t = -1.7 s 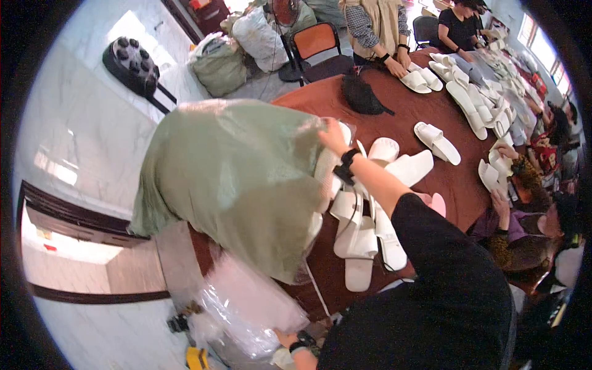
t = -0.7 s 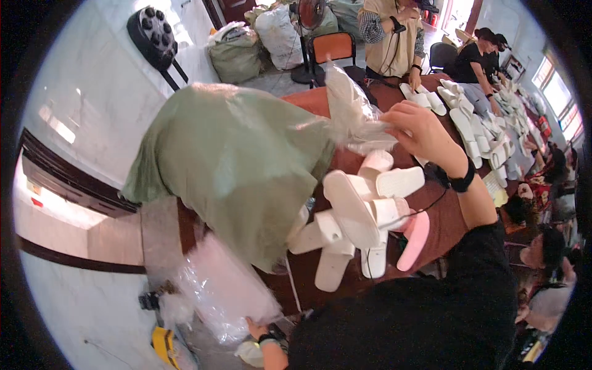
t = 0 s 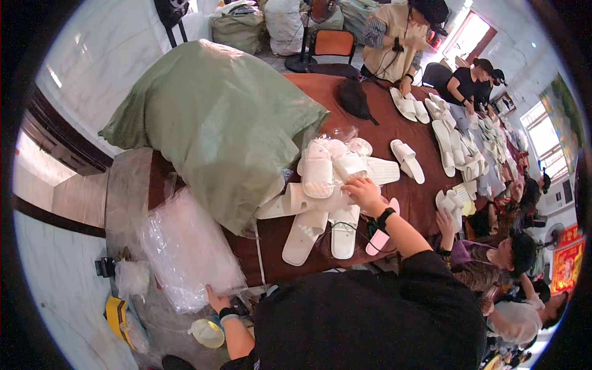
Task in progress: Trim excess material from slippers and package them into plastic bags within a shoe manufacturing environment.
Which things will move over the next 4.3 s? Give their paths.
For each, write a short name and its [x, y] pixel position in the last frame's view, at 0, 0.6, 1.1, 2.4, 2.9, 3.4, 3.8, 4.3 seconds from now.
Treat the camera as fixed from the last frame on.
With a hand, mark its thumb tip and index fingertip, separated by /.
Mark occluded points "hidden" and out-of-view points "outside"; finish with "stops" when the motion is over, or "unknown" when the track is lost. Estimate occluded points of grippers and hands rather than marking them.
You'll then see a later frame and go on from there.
clear plastic bag: [331, 166] [354, 116] [367, 125] [184, 252] [187, 250] [192, 248] stops
clear plastic bag: hidden hidden hidden hidden hidden [276, 198] [274, 186] [350, 175]
white slipper: [317, 169] [354, 109] [368, 102] [381, 162] stops
white slipper: [347, 162] [350, 133] [361, 149] hidden hidden hidden hidden hidden
white slipper: hidden hidden hidden hidden hidden hidden [269, 180] [343, 170]
white slipper: hidden hidden hidden hidden hidden hidden [270, 196] [343, 197]
left hand: [217, 287]/[211, 282] [220, 288]/[210, 282] [222, 288]/[204, 281] [201, 298]/[209, 280] [204, 294]/[211, 285] [225, 289]/[205, 286] [220, 289]/[199, 285] [223, 289]/[200, 284]
right hand: [352, 196]/[345, 187] [380, 74]/[371, 65] [404, 70]/[401, 64] [216, 295]/[216, 298] [219, 294]/[215, 294] [259, 220]/[258, 212] [292, 172]/[280, 157] [412, 129]/[392, 137]

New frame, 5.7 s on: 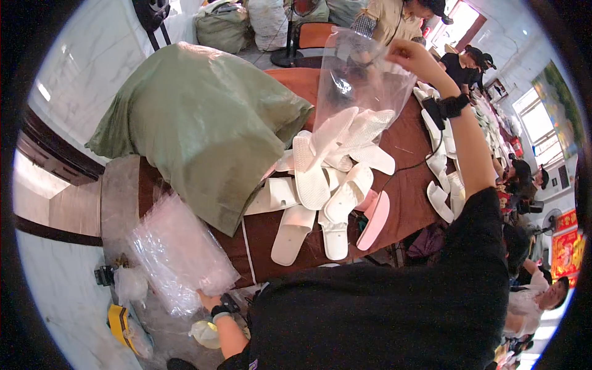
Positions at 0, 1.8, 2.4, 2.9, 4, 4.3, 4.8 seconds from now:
clear plastic bag: [361, 81] [181, 258] [181, 258] [181, 258] [181, 258] hidden hidden
clear plastic bag: hidden hidden [252, 173] [272, 183] [187, 57] [155, 250] [176, 254]
pink slipper: hidden hidden [249, 177] [267, 181] [328, 151] stops
pink slipper: hidden hidden hidden [258, 194] [281, 165] stops
white slipper: [331, 134] [355, 112] hidden hidden hidden hidden hidden
left hand: [219, 290]/[196, 288] [220, 292]/[200, 291] [216, 297]/[195, 299] [214, 292]/[199, 289] [211, 287]/[207, 283] [204, 293]/[202, 281] [198, 295]/[200, 282]
right hand: [395, 52]/[395, 49] [267, 184]/[261, 178] [267, 157]/[270, 155] [277, 143]/[275, 144] [208, 113]/[184, 106] [206, 274]/[203, 281] [216, 284]/[203, 287]

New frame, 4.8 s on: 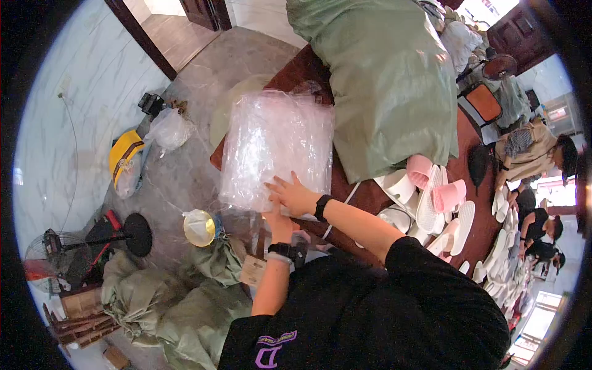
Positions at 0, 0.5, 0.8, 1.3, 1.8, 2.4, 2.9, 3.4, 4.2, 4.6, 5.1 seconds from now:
green woven sack: [388, 83] [388, 83] [388, 83] [388, 83] [388, 83] [403, 78] [383, 81] stops
clear plastic bag: hidden hidden hidden hidden hidden hidden hidden [417, 186] [416, 216] [481, 214] [505, 182]
white slipper: hidden hidden hidden hidden hidden hidden hidden hidden hidden [448, 211] [474, 174]
white slipper: hidden hidden hidden hidden hidden hidden hidden hidden hidden [481, 224] [496, 208]
left hand: [263, 201]/[272, 191] [259, 197]/[263, 191] [271, 197]/[265, 194] [271, 199]/[270, 199] [268, 213]/[256, 200] [260, 212]/[251, 195] [265, 209]/[257, 191] [259, 214]/[251, 193] [263, 208]/[256, 191] [265, 204]/[261, 192] [267, 206]/[262, 190]
right hand: [289, 207]/[275, 198] [309, 224]/[295, 209] [277, 198]/[267, 190] [252, 184]/[245, 171] [329, 150]/[339, 130] [434, 68]/[430, 63] [415, 120]/[415, 116] [431, 186]/[430, 183] [410, 197]/[412, 187] [501, 203]/[504, 202] [533, 174]/[535, 182]

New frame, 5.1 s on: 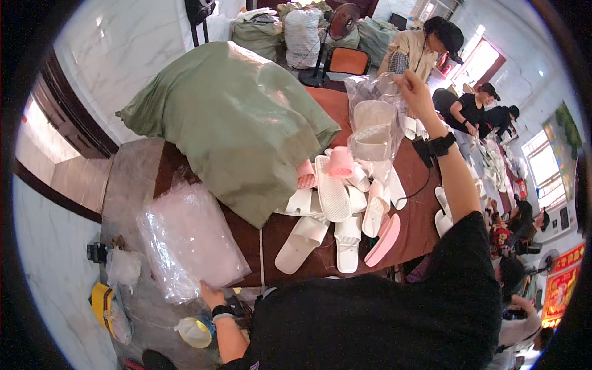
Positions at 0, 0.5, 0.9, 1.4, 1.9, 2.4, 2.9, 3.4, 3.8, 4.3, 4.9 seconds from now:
clear plastic bag: [375, 120] [368, 105] [357, 166] [366, 178] [386, 122] [245, 165] [176, 242] [175, 243] [182, 243] [185, 234] [197, 228]
white slipper: [373, 129] [361, 117] [348, 162] [353, 170] [343, 153] stops
white slipper: [375, 153] [349, 144] [338, 171] [340, 168] [345, 174] stops
left hand: [218, 283]/[207, 273] [212, 281]/[210, 276] [210, 283]/[206, 279] [212, 285]/[203, 277] [215, 282]/[205, 273] [214, 281]/[210, 275] [200, 280]/[206, 269] [194, 286]/[207, 268] [204, 285]/[214, 275] [194, 287]/[204, 273] [219, 291]/[203, 278]
right hand: [398, 86]/[408, 90] [397, 85]/[406, 93] [395, 186]/[382, 162] [373, 211]/[375, 200] [421, 95]/[417, 87] [255, 140]/[236, 135] [207, 268]/[192, 256] [213, 278]/[196, 263] [218, 290]/[201, 271] [236, 271]/[219, 260] [185, 222]/[173, 204]

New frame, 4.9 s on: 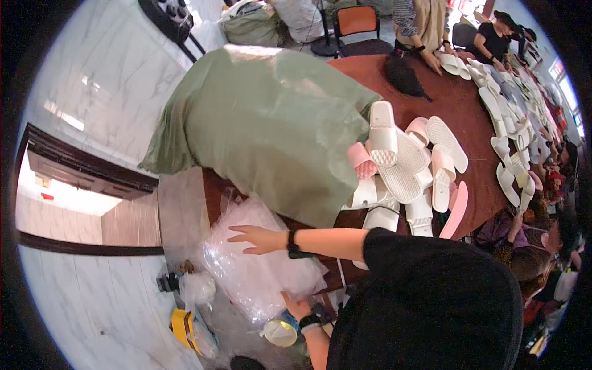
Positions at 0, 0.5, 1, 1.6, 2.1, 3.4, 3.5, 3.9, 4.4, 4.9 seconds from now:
teal-handled scissors: hidden hidden hidden hidden hidden hidden [437, 214] [432, 214] [426, 238] [358, 217]
white slipper: [383, 133] [371, 139] [379, 167] [346, 165] [343, 176] [318, 188] [319, 194] [304, 217] [297, 213] [283, 218]
left hand: [297, 304]/[278, 297] [285, 303]/[291, 301] [360, 241]/[329, 211] [348, 193]/[343, 181] [325, 220]/[332, 208] [299, 226]/[312, 219] [302, 226]/[313, 220] [295, 243]/[298, 237] [293, 248]/[293, 235] [280, 257]/[281, 244]
right hand: [245, 259]/[226, 247] [381, 162]/[385, 136] [410, 188]/[405, 164] [525, 205]/[524, 193] [447, 216]/[448, 212] [431, 232]/[429, 223] [414, 237]/[412, 228] [436, 218]/[437, 206] [426, 246]/[412, 236] [349, 212]/[344, 222]

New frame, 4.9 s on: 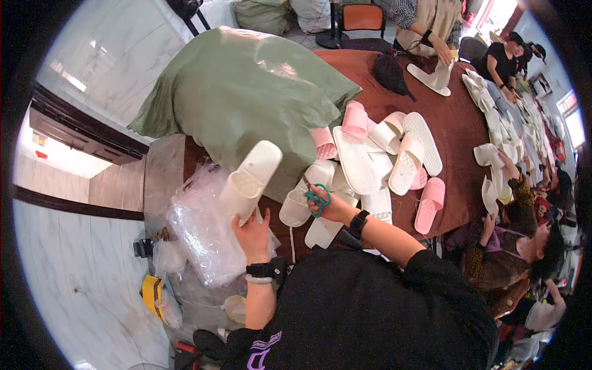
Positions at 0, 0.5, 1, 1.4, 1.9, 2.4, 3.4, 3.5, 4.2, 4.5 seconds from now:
teal-handled scissors: [316, 192] [309, 195] [355, 163] [380, 184] [408, 210] [486, 160] [454, 185] stops
white slipper: [250, 182] [205, 211] [332, 203] [330, 200] [349, 213] [478, 131] [481, 122] stops
white slipper: [303, 196] [305, 208] [327, 218] [329, 214] [343, 228] [477, 139] [478, 124] stops
left hand: [238, 216]/[242, 205] [201, 246]/[201, 233] [261, 224]/[271, 203] [288, 216]/[302, 195] [310, 205]/[317, 195] [366, 195]/[365, 189] [369, 180]/[367, 177] [368, 180]/[366, 178] [359, 193]/[354, 193] [353, 193]/[349, 192]
right hand: [311, 188]/[306, 197] [314, 204]/[309, 189] [379, 185]/[363, 178] [373, 191]/[359, 182] [391, 222]/[380, 208] [483, 154]/[479, 149] [436, 148]/[437, 138] [438, 145]/[439, 136] [476, 143]/[474, 143] [464, 138]/[464, 142]

